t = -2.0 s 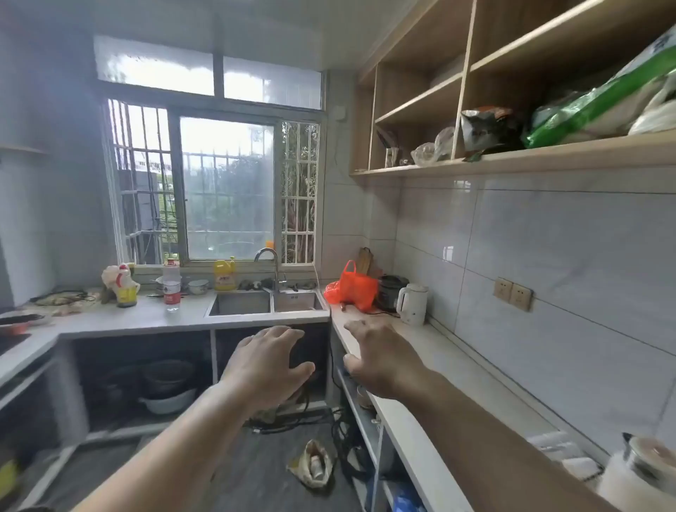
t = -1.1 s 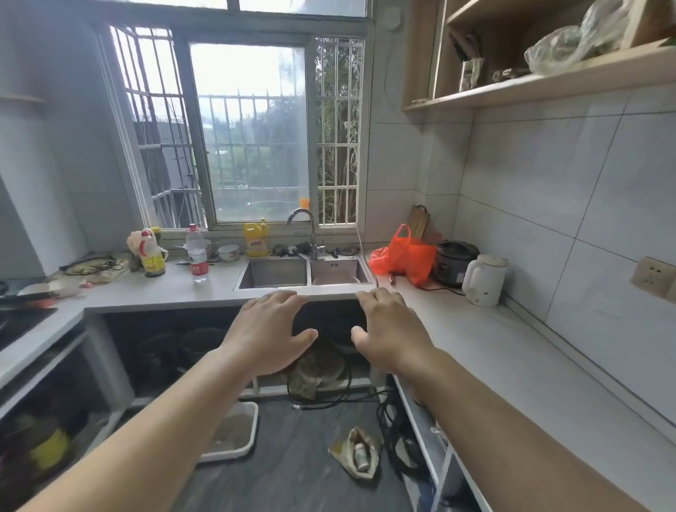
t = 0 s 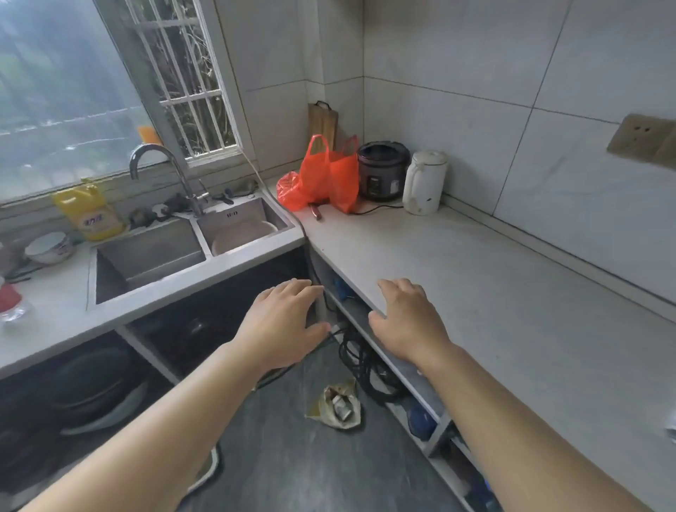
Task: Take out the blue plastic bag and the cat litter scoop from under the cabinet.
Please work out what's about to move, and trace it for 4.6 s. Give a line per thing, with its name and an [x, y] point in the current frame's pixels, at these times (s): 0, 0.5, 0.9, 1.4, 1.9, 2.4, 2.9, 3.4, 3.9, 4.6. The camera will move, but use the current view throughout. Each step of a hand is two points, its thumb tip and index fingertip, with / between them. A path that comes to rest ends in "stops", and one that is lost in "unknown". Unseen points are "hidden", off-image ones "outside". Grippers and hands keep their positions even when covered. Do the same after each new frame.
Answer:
blue plastic bag: hidden hidden [523, 496] [523, 496] [523, 496] [514, 482] [508, 484] [489, 473] [481, 469] [408, 452]
white slotted cat litter scoop: hidden hidden hidden hidden hidden [555, 502] [555, 502] [555, 502] [537, 492] [473, 499]
left hand: [330, 320]/[324, 280] [421, 401]/[434, 363] [458, 496]/[477, 456] outside outside/[481, 499] outside/[480, 509] [522, 510]/outside [480, 511]/[484, 507] [472, 502]/[469, 502] [402, 491]/[400, 491]
right hand: [376, 307]/[380, 286] [480, 425]/[493, 409] outside outside outside outside outside outside [520, 486]/[518, 488] outside

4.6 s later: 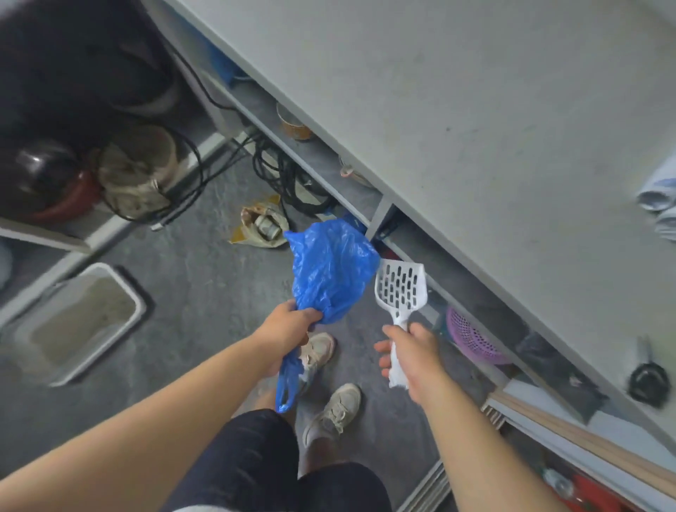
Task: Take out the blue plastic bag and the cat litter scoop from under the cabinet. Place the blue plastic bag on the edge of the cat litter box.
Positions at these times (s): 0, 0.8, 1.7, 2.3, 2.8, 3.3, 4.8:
blue plastic bag: [327, 272] outside outside outside outside [3, 355] outside
white slotted cat litter scoop: [400, 311] [99, 381] outside outside [25, 300] [76, 300] hidden
left hand: [318, 316]/[315, 317] outside outside outside outside [25, 356]/[27, 356] outside
right hand: [385, 331]/[388, 336] [117, 420]/[125, 430] outside outside [31, 304]/[34, 304] [82, 302]/[82, 302] outside

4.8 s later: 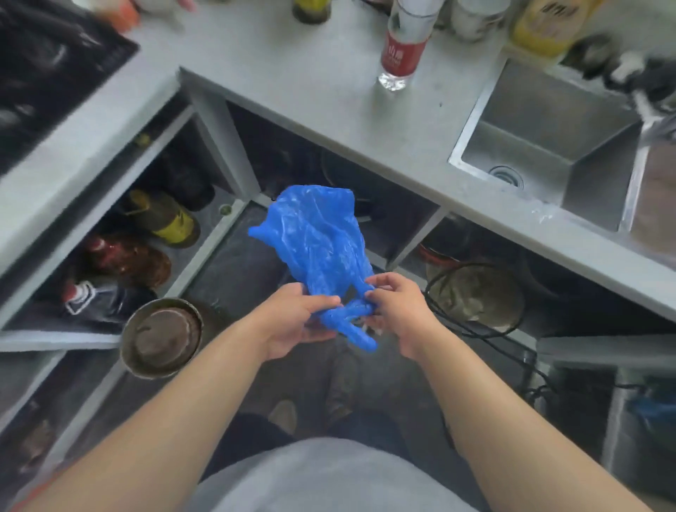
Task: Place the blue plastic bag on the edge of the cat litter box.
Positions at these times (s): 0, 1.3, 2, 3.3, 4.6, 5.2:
blue plastic bag: [319, 243] [411, 479] outside [335, 364] [338, 341] [337, 346]
left hand: [340, 302]/[344, 299] outside/[365, 421] [351, 460]/[363, 474] [341, 337]/[351, 329] [314, 332]/[321, 328] [308, 336]/[317, 330]
right hand: [371, 299]/[365, 288] outside [462, 478]/[468, 465] [361, 347]/[360, 351] [354, 352]/[351, 346] [356, 346]/[351, 339]

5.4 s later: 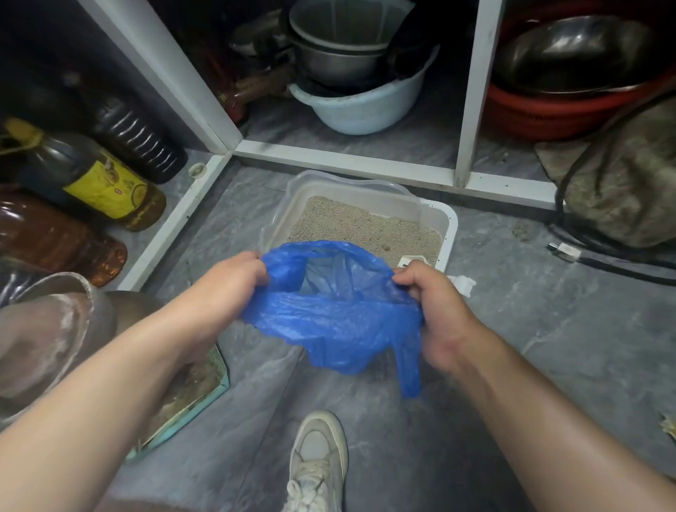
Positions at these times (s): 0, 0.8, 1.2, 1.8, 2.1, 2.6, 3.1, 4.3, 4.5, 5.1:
blue plastic bag: [333, 306] [316, 292] [324, 297] [276, 329] [296, 351] [302, 330] [298, 326] [334, 338] [321, 333] [316, 351]
white slotted cat litter scoop: [425, 270] [425, 270] [425, 270] [425, 270] [425, 270] [425, 270] [425, 270] [421, 276] [419, 274] [410, 292]
left hand: [269, 281]/[279, 278] [249, 280]/[274, 253] [307, 273]/[291, 273] [236, 273]/[256, 286] [269, 311]/[285, 317] [274, 287]/[283, 305] [265, 300]/[269, 311] [284, 319]/[290, 331] [267, 319]/[268, 331] [282, 351]/[283, 361]
right hand: [387, 282]/[381, 289] [391, 313]/[408, 291] [385, 322]/[375, 308] [324, 364]/[331, 324] [330, 410]/[343, 315] [332, 362]/[341, 303] [381, 286]/[390, 261] [430, 284]/[423, 267] [430, 285]/[421, 269] [415, 300]/[411, 285]

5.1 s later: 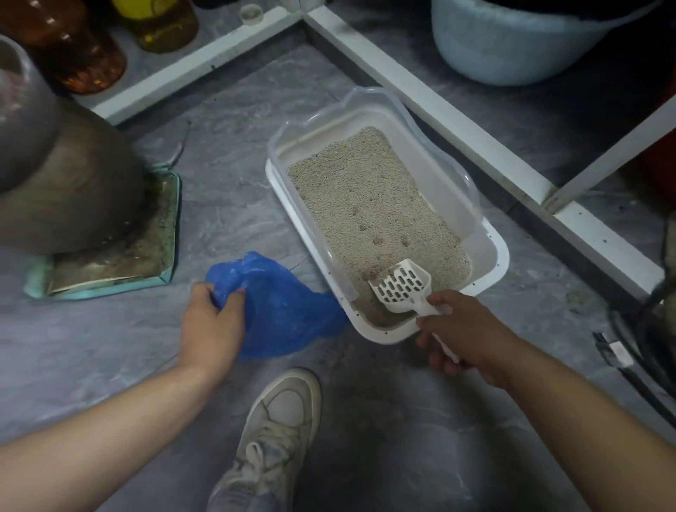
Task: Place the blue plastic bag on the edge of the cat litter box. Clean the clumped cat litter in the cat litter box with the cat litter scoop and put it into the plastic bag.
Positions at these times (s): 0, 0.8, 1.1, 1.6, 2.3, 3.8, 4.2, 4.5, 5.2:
blue plastic bag: [275, 308] [272, 320] [268, 309] [292, 316] [294, 322] stops
white slotted cat litter scoop: [415, 298] [420, 290] [419, 290] [419, 289] [428, 285] [427, 237] [448, 250] [422, 293] [412, 266]
left hand: [235, 287]/[229, 300] [267, 285]/[260, 281] [262, 267]/[256, 276] [314, 236]/[290, 265] [333, 250]/[307, 272] [331, 246]/[313, 270] stops
right hand: [421, 317]/[425, 295] [432, 307]/[429, 306] [441, 307]/[431, 307] [447, 302]/[437, 312] [455, 294]/[446, 309] [444, 246]/[442, 245] [468, 249]/[463, 241] [428, 276]/[430, 290] [427, 259]/[426, 256]

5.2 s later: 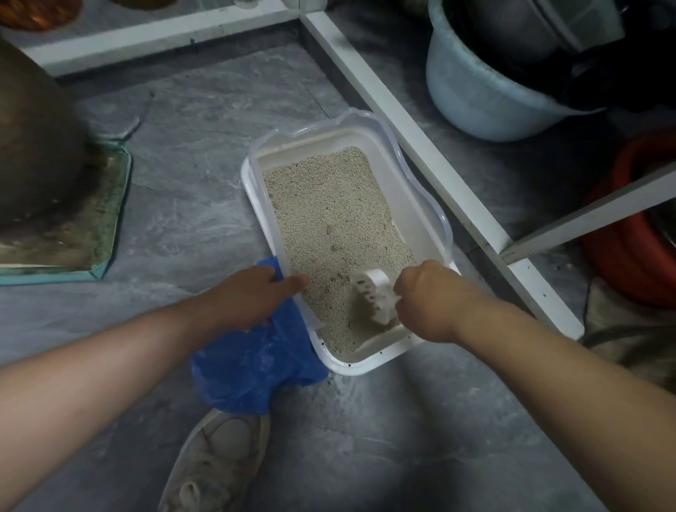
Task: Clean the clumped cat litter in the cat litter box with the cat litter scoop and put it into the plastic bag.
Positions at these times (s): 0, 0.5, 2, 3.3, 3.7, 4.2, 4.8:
white slotted cat litter scoop: [380, 298] [373, 330] [337, 274] [308, 208] [312, 215] [363, 260] [368, 281]
right hand: [403, 300]/[401, 295] [400, 324]/[397, 342] [346, 293]/[337, 304] [314, 218]/[310, 229] [319, 214]/[314, 243] [370, 275]/[365, 298] [376, 298]/[373, 326]

